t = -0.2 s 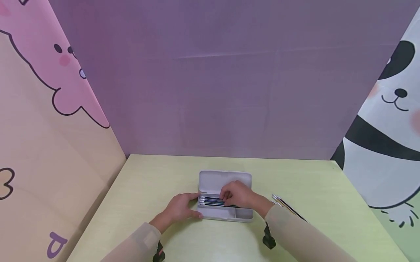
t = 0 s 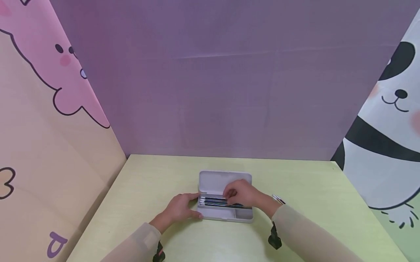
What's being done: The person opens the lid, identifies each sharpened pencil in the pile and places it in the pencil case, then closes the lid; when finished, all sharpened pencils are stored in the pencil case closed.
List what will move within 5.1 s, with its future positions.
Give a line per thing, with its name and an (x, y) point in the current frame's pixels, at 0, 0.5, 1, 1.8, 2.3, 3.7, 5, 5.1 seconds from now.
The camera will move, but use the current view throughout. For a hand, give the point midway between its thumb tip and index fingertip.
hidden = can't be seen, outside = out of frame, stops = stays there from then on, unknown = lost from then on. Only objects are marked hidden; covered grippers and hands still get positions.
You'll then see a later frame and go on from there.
black pencil: (297, 215) (297, 215) (297, 215) (297, 215) (301, 214) (232, 191) (222, 203) (222, 203)
right hand: (234, 198) (263, 189) (294, 198) (298, 206) (298, 207) (234, 187) (228, 200) (229, 200)

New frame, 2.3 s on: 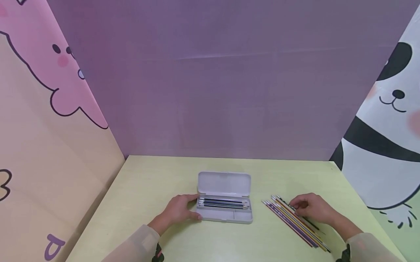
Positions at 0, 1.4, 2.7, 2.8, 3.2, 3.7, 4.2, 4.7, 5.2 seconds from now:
black pencil: (300, 215) (230, 192) (221, 203) stops
right hand: (297, 207) (233, 188) (227, 201) (228, 200) (242, 193) (281, 195) (295, 204) stops

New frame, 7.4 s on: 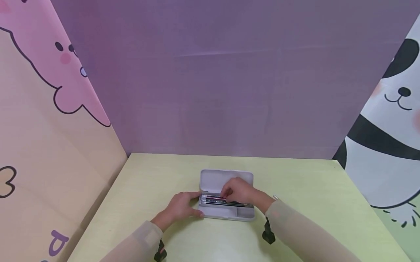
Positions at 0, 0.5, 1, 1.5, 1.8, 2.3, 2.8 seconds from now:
left hand: (211, 200) (212, 200) (212, 200) (210, 191) (209, 182) stops
right hand: (231, 197) (233, 197) (248, 189) (262, 188) (260, 187) stops

